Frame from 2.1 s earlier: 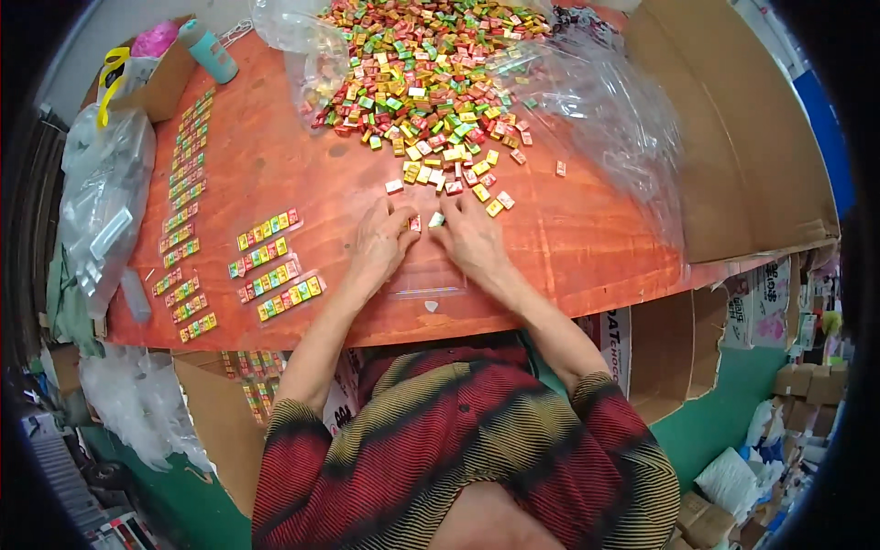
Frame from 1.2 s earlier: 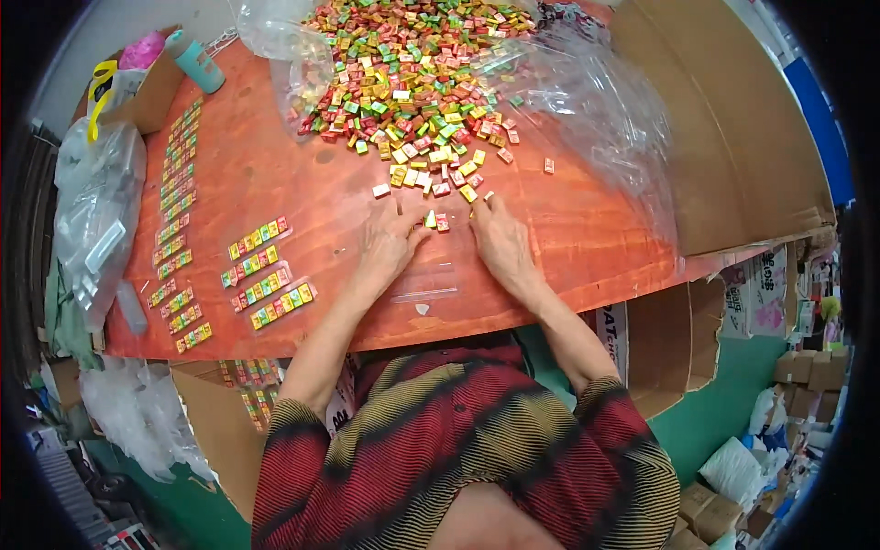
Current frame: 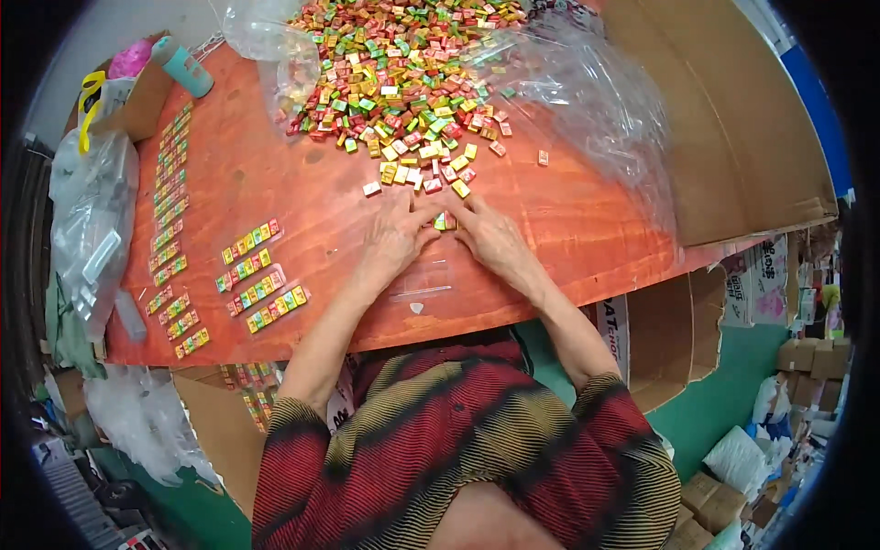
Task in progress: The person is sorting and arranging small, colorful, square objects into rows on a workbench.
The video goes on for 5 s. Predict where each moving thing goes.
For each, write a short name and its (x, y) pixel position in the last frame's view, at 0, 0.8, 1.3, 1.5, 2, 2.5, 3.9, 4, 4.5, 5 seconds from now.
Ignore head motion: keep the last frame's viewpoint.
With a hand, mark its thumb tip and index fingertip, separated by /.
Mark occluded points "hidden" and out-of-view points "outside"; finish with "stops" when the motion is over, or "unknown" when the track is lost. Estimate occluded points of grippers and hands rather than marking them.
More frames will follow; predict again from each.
clear tray filled with candies: (252, 242) (252, 242) (252, 242) (252, 242) (252, 242) (242, 214) (209, 98) (219, 92) stops
clear tray filled with candies: (243, 271) (243, 271) (243, 271) (243, 271) (243, 271) (232, 246) (213, 108) stops
clear tray filled with candies: (256, 293) (256, 293) (256, 293) (256, 293) (256, 293) (247, 261) (215, 133) (215, 128) (214, 117) (214, 117)
clear tray filled with candies: (276, 309) (276, 309) (276, 309) (276, 309) (276, 309) (265, 277) (220, 143) (219, 137) (217, 128) (217, 128)
clear tray for candies: (417, 280) (406, 277) (388, 286) (360, 306) (297, 323) (293, 289) (225, 141) (224, 145) (223, 137) (223, 137)
row of wrapped candies: (441, 221) (405, 279) (383, 288) (356, 308) (287, 326) (281, 290) hidden hidden (223, 137) (223, 137)
left hand: (435, 239)/(442, 207) (401, 302)/(388, 266) (417, 329)/(397, 279) (391, 332)/(354, 296) (319, 315)/(279, 296) (302, 284)/(271, 261) (229, 147)/(227, 139) (220, 148)/(212, 142) (311, 166)/(307, 142) (491, 243)/(502, 216)
right hand: (460, 236)/(451, 207) (433, 302)/(430, 265) (421, 339)/(414, 281) (399, 351)/(381, 297) (318, 322)/(292, 286) (272, 255)/(258, 222) (397, 317)/(391, 291) (387, 315)/(379, 290) (595, 183)/(601, 159) (517, 235)/(517, 224)

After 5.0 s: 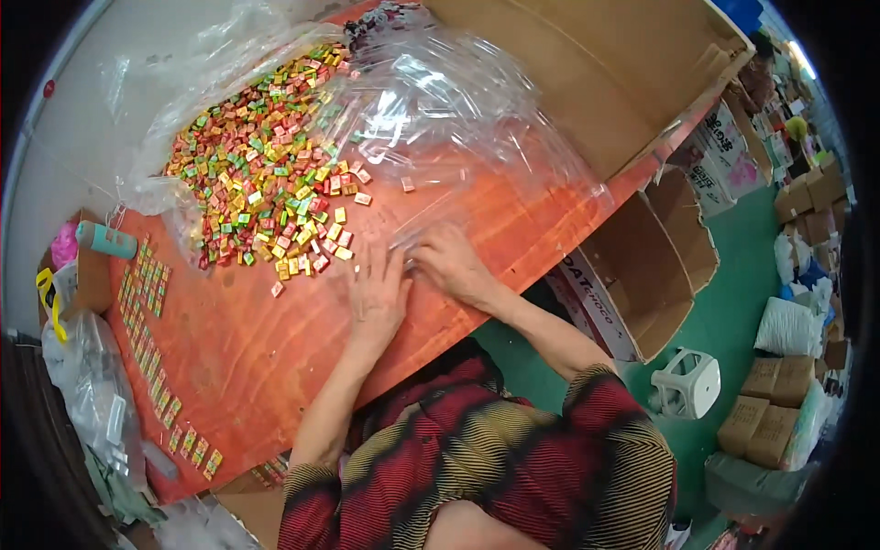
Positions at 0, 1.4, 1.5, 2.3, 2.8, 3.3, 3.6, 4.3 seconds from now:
clear plastic tray: hidden hidden hidden (290, 358) (280, 352) (282, 336) stops
clear plastic tray: hidden (362, 293) (362, 293) (362, 293) (340, 303) (323, 314) stops
clear plastic tray: hidden (453, 275) (453, 275) (453, 275) (427, 304) (396, 339) (395, 338) (400, 334)
left hand: (406, 283)/(401, 256) (343, 326)/(340, 316) (340, 327)/(337, 318) (316, 369)/(308, 361) (294, 377)/(278, 365) (348, 345)/(337, 328) (347, 343)/(340, 327) (390, 354)/(376, 329)
right hand: (425, 264)/(419, 255) (529, 237)/(535, 219) (529, 231)/(536, 211) (465, 286)/(461, 262) (394, 298)/(384, 291) (422, 305)/(405, 291) (405, 236)/(393, 218) (416, 277)/(394, 258)

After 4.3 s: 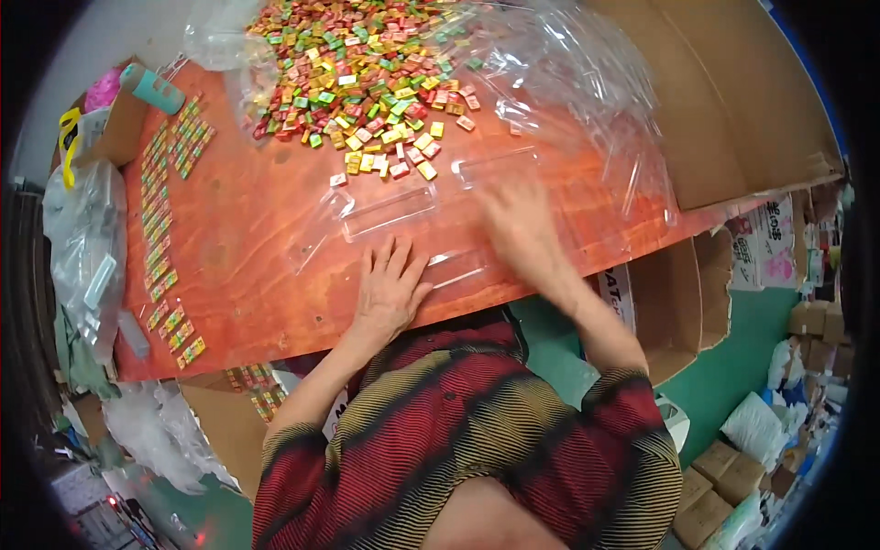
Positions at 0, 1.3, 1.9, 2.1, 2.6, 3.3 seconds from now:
clear plastic tray: (323, 231) (317, 262) (329, 266) stops
clear plastic tray: (390, 212) (390, 212) (417, 247) (410, 258) stops
left hand: (429, 288)/(425, 257) (348, 264)/(342, 237) (369, 274)/(364, 257) (360, 223)/(347, 201) (363, 198)/(349, 175) (353, 205)/(348, 183)
right hand: (489, 220)/(477, 192) (506, 242)/(491, 218) (443, 265)/(432, 246) (433, 226)/(432, 203) (392, 186)/(387, 179) (385, 190)/(379, 175)

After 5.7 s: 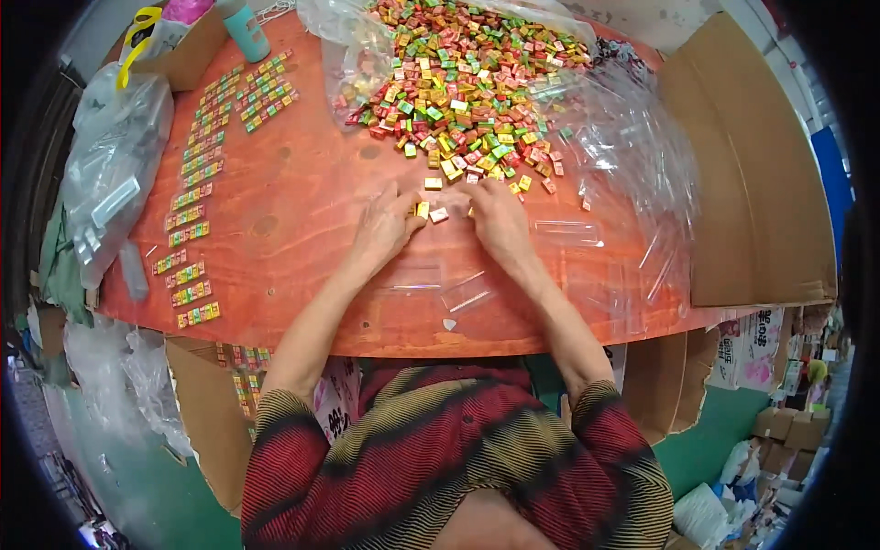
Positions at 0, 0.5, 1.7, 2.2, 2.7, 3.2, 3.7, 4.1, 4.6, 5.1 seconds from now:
clear plastic tray: (401, 278) (401, 278) (401, 278) (401, 278) (401, 278) (401, 278) (401, 278) (401, 278) (385, 277) (383, 268)
row of wrapped candies: hidden hidden (426, 220) (414, 221) (406, 219) (398, 219) (403, 221) (402, 255) (388, 276) (389, 269)
left hand: (422, 222)/(421, 200) (415, 223)/(416, 202) (416, 234)/(417, 209) (392, 233)/(391, 212) (395, 236)/(390, 201) (398, 239)/(396, 197) (398, 234)/(401, 209) (398, 265)/(397, 239) (376, 299)/(366, 263) (403, 307)/(387, 262)
right hand: (462, 210)/(462, 201) (449, 224)/(446, 212) (427, 184)/(427, 171) (407, 180)/(404, 176) (437, 231)/(439, 201) (425, 239)/(419, 210) (429, 237)/(420, 214) (426, 262)/(417, 241) (436, 299)/(424, 268) (465, 285)/(455, 247)

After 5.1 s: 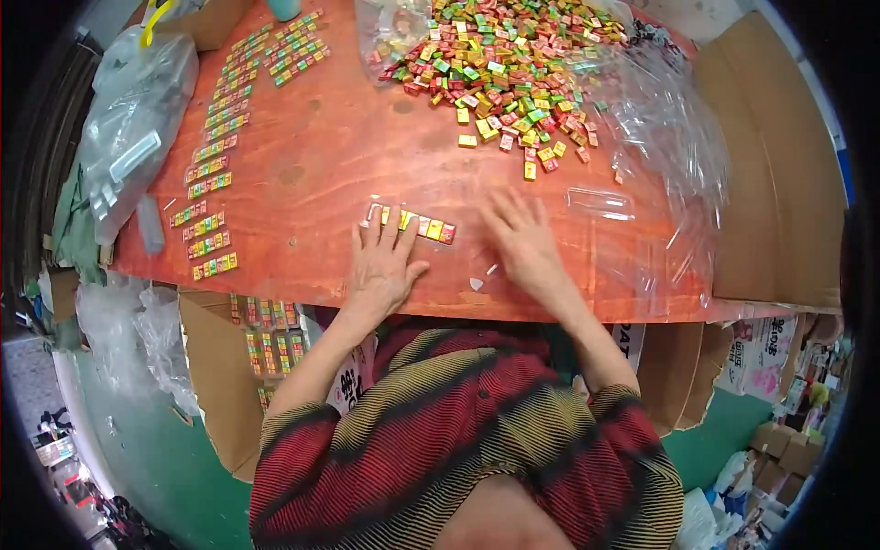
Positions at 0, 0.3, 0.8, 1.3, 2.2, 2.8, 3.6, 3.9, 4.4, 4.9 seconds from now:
clear plastic tray: (410, 223) (384, 216) (339, 202) stops
clear plastic tray: (506, 254) (481, 246) (487, 255) stops
row of wrapped candies: (415, 224) (385, 216) (338, 202) stops
left hand: (426, 266)/(413, 219) (423, 265)/(411, 217) (422, 197)/(417, 160) (465, 186)/(466, 173) (496, 205)/(503, 167) (488, 194)/(488, 176) (446, 187)/(443, 172) (459, 190)/(451, 165) (484, 206)/(484, 170) (473, 207)/(479, 182)
right hand: (491, 247)/(484, 208) (491, 254)/(497, 222) (517, 195)/(533, 174) (501, 201)/(501, 182) (510, 204)/(516, 176) (515, 193)/(519, 184) (469, 187)/(469, 181) (514, 189)/(520, 168) (511, 214)/(518, 180) (491, 215)/(493, 191)

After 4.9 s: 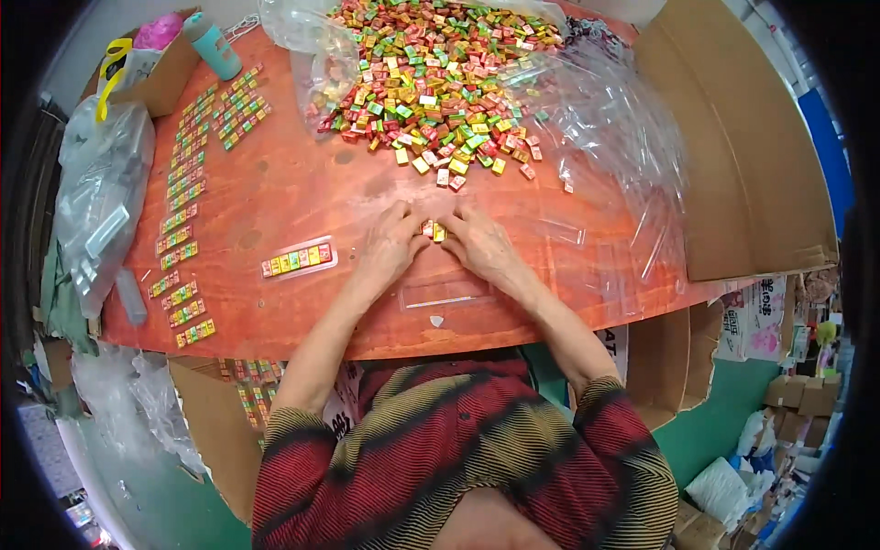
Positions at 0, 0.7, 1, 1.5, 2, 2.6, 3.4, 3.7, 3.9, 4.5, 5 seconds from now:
row of wrapped candies: (435, 231) (439, 230) (434, 229) (426, 228) (416, 227) (419, 232) (419, 232) (418, 231) (418, 231) (424, 230) (446, 288)
left hand: (429, 242)/(430, 218) (420, 241)/(424, 210) (399, 239)/(404, 216) (377, 245)/(380, 205) (401, 247)/(402, 211) (413, 245)/(416, 220) (398, 256)/(399, 214) (398, 252)/(400, 212) (396, 252)/(399, 213) (415, 246)/(417, 220) (442, 317)/(429, 280)
right hand: (447, 248)/(446, 223) (474, 150)/(480, 139) (428, 226)/(421, 200) (389, 243)/(380, 218) (453, 247)/(450, 210) (439, 245)/(429, 223) (469, 236)/(457, 206) (476, 223)/(471, 202) (479, 216)/(476, 200) (446, 243)/(440, 220) (476, 313)/(477, 281)

